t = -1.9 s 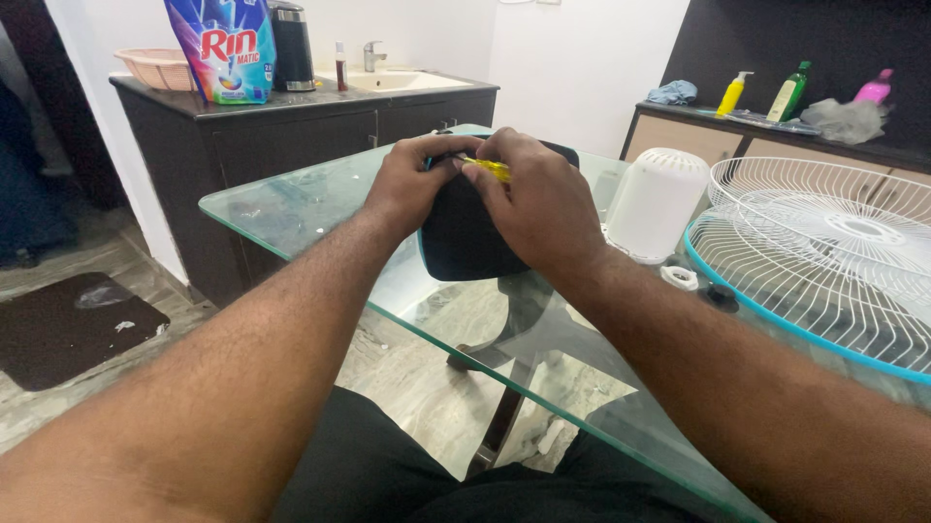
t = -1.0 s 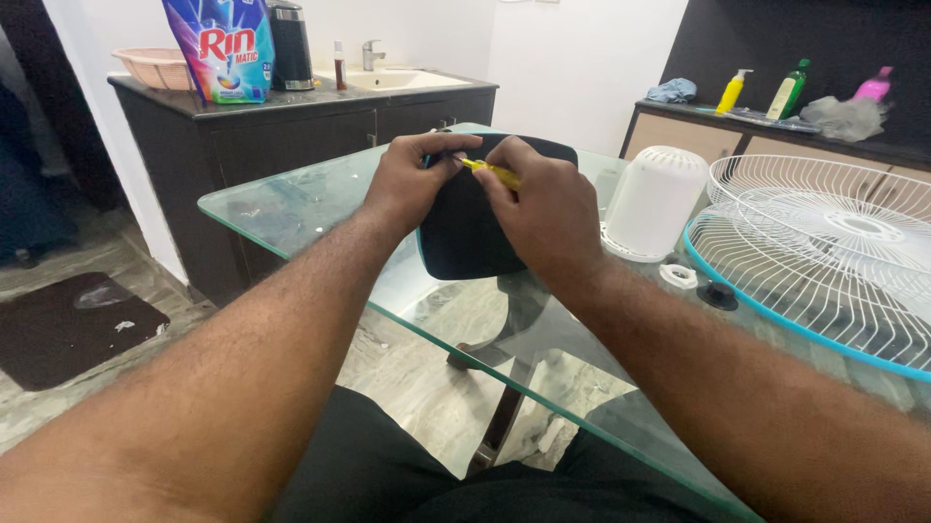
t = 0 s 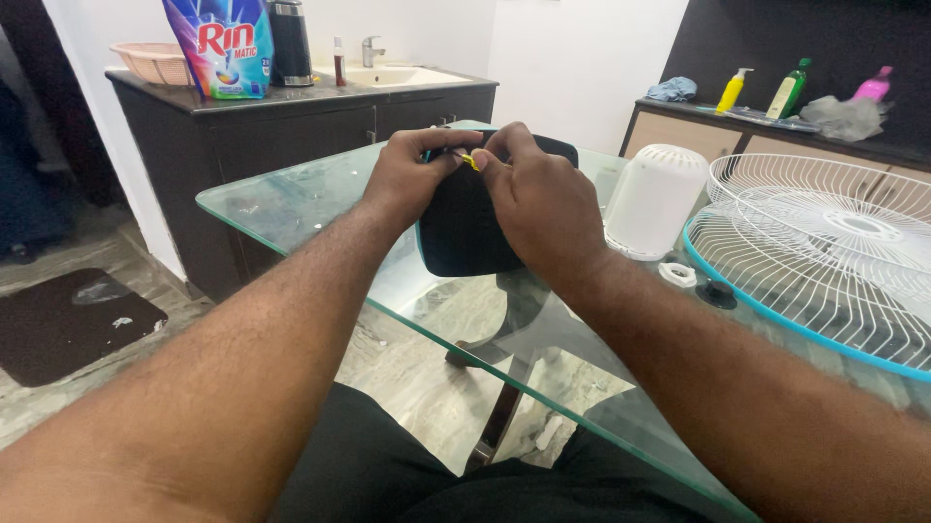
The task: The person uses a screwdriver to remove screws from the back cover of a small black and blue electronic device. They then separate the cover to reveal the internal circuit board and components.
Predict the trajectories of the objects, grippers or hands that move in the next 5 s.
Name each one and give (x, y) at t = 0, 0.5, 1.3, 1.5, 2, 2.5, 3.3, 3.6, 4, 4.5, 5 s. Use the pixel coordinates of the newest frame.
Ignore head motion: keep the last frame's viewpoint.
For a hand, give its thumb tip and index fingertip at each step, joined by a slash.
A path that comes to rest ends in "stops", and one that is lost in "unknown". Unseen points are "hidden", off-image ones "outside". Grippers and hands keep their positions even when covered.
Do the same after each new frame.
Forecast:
yellow-handled screwdriver: (474, 161) (491, 162) (491, 164) (492, 162) (486, 176) (490, 179) (489, 173) (486, 170) (498, 174) (499, 177) (487, 180)
right hand: (483, 160)/(497, 156) (481, 161)/(499, 160) (480, 165)/(488, 155) (482, 163)/(492, 155) (462, 176)/(468, 158) (469, 177)/(472, 170) (468, 173)/(465, 159) (468, 175)/(467, 155) (472, 165)/(480, 159) (465, 166)/(479, 164) (458, 182)/(463, 170)

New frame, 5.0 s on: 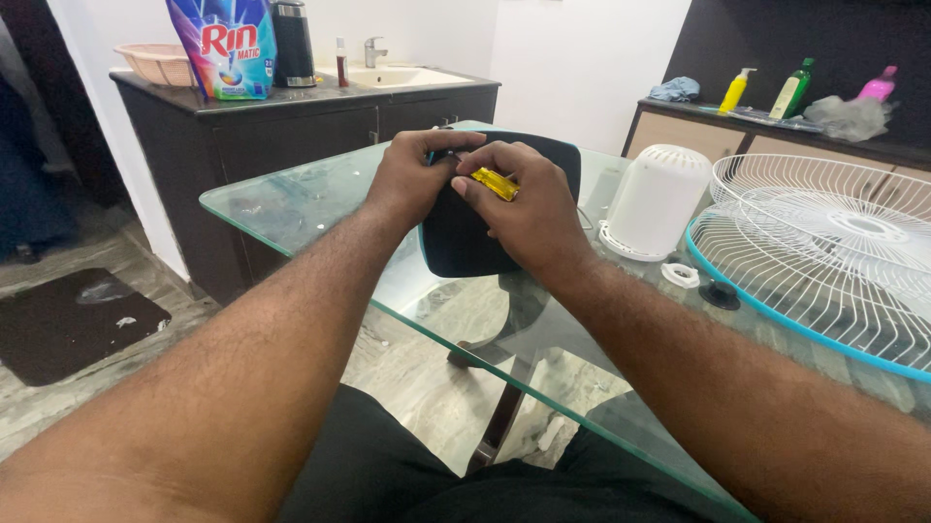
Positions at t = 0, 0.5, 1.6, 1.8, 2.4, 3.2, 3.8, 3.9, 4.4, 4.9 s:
yellow-handled screwdriver: (489, 180) (499, 176) (502, 178) (486, 159) (489, 134) (474, 134) (481, 135) (483, 136) (487, 136) (493, 138)
right hand: (460, 181)/(465, 170) (472, 161)/(481, 167) (481, 171)/(478, 168) (506, 168)/(500, 160) (454, 157)/(465, 160) (451, 153)/(453, 163) (452, 154)/(456, 162) stops

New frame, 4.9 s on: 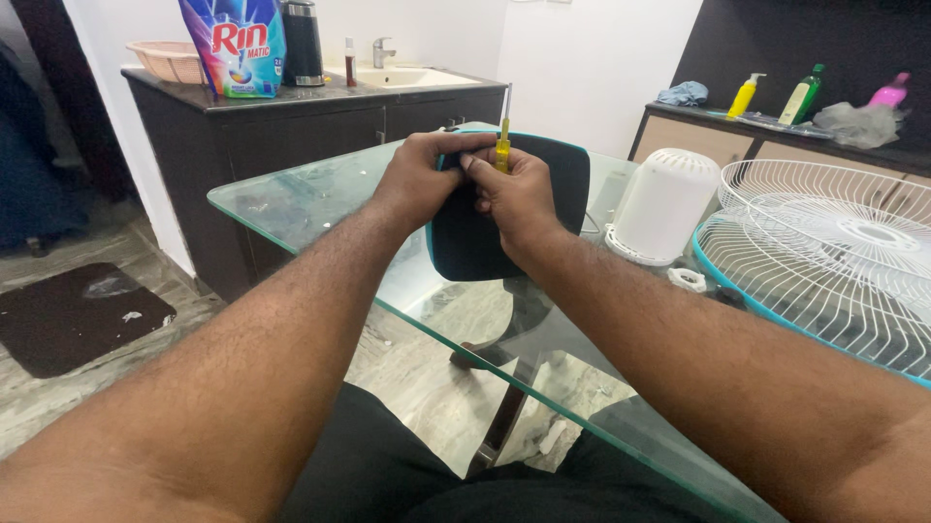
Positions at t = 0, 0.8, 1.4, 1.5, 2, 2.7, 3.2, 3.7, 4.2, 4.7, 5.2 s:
yellow-handled screwdriver: (503, 139) (490, 138) (477, 135) (477, 134) (492, 133) (548, 165) (639, 243) (658, 264) (650, 268) (652, 263) (658, 262)
small black rubber foot with screw: hidden hidden hidden hidden (463, 155) (520, 179) (616, 276) stops
right hand: (466, 159)/(471, 165) (460, 158)/(467, 160) (465, 159)/(466, 158) (466, 159)/(468, 156) (468, 160)/(475, 165) (524, 185)/(533, 182) (620, 256)/(615, 242) (658, 278)/(661, 261) (647, 283)/(651, 266) stops

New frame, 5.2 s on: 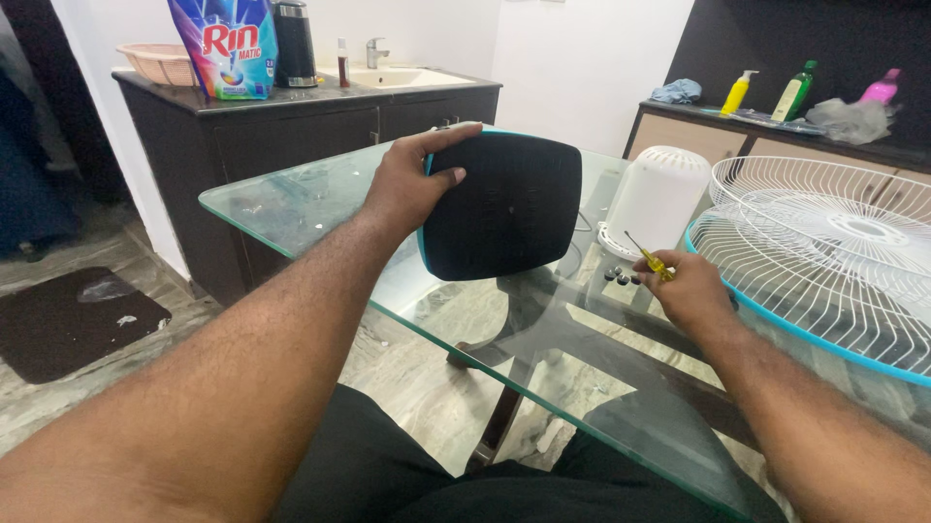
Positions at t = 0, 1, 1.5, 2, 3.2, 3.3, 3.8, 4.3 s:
yellow-handled screwdriver: (652, 260) (592, 234) (622, 246) (630, 242) (604, 243) (599, 245) (561, 258) (542, 269)
black vented cover plate: (500, 205) (508, 205) (521, 212) (519, 209) (483, 221) (477, 221) (437, 237) (407, 270)
blue fan base with motor: (498, 202) (505, 202) (480, 136) (519, 156) stops
left hand: (465, 178)/(479, 131) (461, 181)/(481, 116) (454, 206)/(439, 120) (448, 222)/(421, 141) (397, 216)/(386, 175) (393, 214)/(382, 177) (331, 205)/(345, 213) (320, 248)/(336, 241)
right hand: (640, 278)/(640, 271) (561, 246)/(575, 238) (587, 244)/(589, 245) (608, 231)/(598, 247) (586, 229)/(572, 244) (580, 232)/(566, 245) (533, 271)/(526, 267) (518, 294)/(506, 281)

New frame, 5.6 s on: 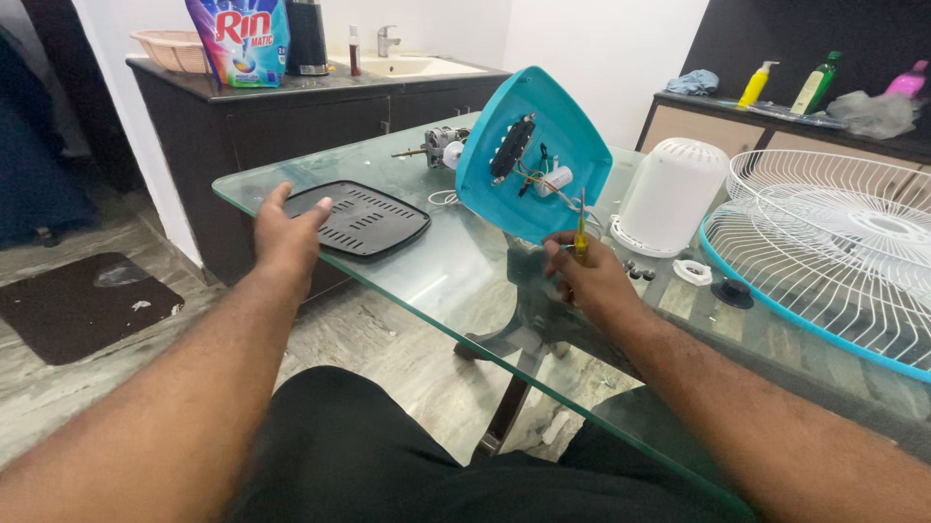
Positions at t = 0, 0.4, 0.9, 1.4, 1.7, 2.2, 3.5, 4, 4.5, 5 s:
yellow-handled screwdriver: (580, 235) (544, 249) (543, 237) (535, 244) (532, 246) (530, 247) (602, 226) (591, 221) stops
blue fan base with motor: (532, 157) (536, 154) (526, 164) (513, 184) (513, 188) (517, 193) (518, 195) (522, 191) (514, 187) (505, 197)
left hand: (328, 209)/(287, 188) (458, 195)/(440, 167) (465, 195)/(453, 176) (447, 238)/(444, 204) (450, 240)/(449, 208) (456, 247)/(452, 213) (465, 229)/(453, 198) (464, 233)/(442, 163) (475, 163)/(466, 114) (439, 152)/(440, 141)
right hand: (550, 251)/(547, 248) (538, 264)/(538, 261) (547, 251)/(537, 258) (538, 258)/(531, 259) (534, 263)/(530, 262) (539, 258)/(529, 258) (582, 240)/(577, 234) (568, 243)/(575, 245) (570, 240)/(574, 239) (570, 230)/(583, 230)

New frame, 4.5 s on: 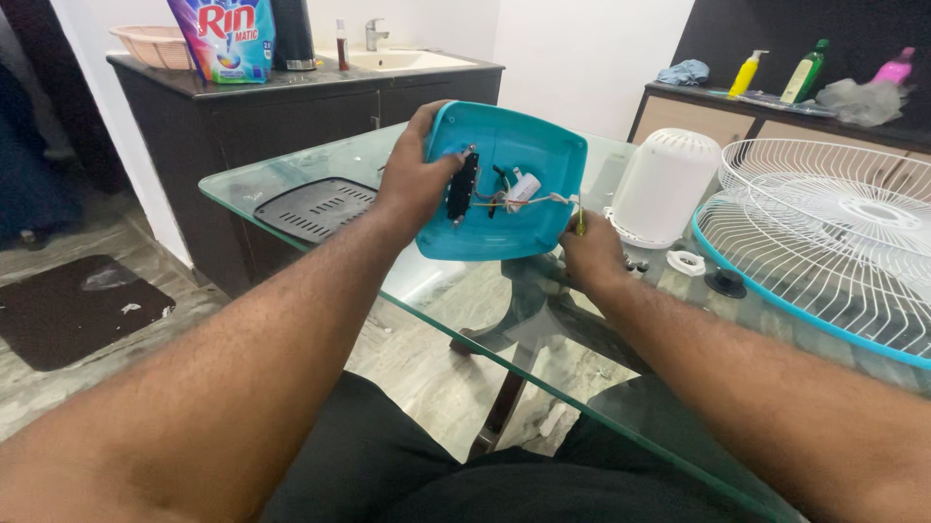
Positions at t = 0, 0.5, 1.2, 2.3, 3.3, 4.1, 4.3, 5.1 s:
yellow-handled screwdriver: (580, 219) (579, 214) (581, 204) (505, 234) (485, 260) (488, 257) (485, 261) (483, 267)
left hand: (461, 158)/(450, 108) (424, 147)/(425, 136) (427, 153)/(427, 141) (450, 196)/(444, 196) (465, 205)/(454, 204) (471, 208)/(462, 209) (469, 210)/(460, 210) (456, 202)/(448, 202)
right hand: (559, 233)/(564, 232) (560, 223)/(572, 223) (569, 214)/(575, 209) (491, 250)/(500, 241) (494, 255)/(478, 271) (478, 269)/(484, 259) (478, 268)/(482, 269) (496, 256)/(472, 270)

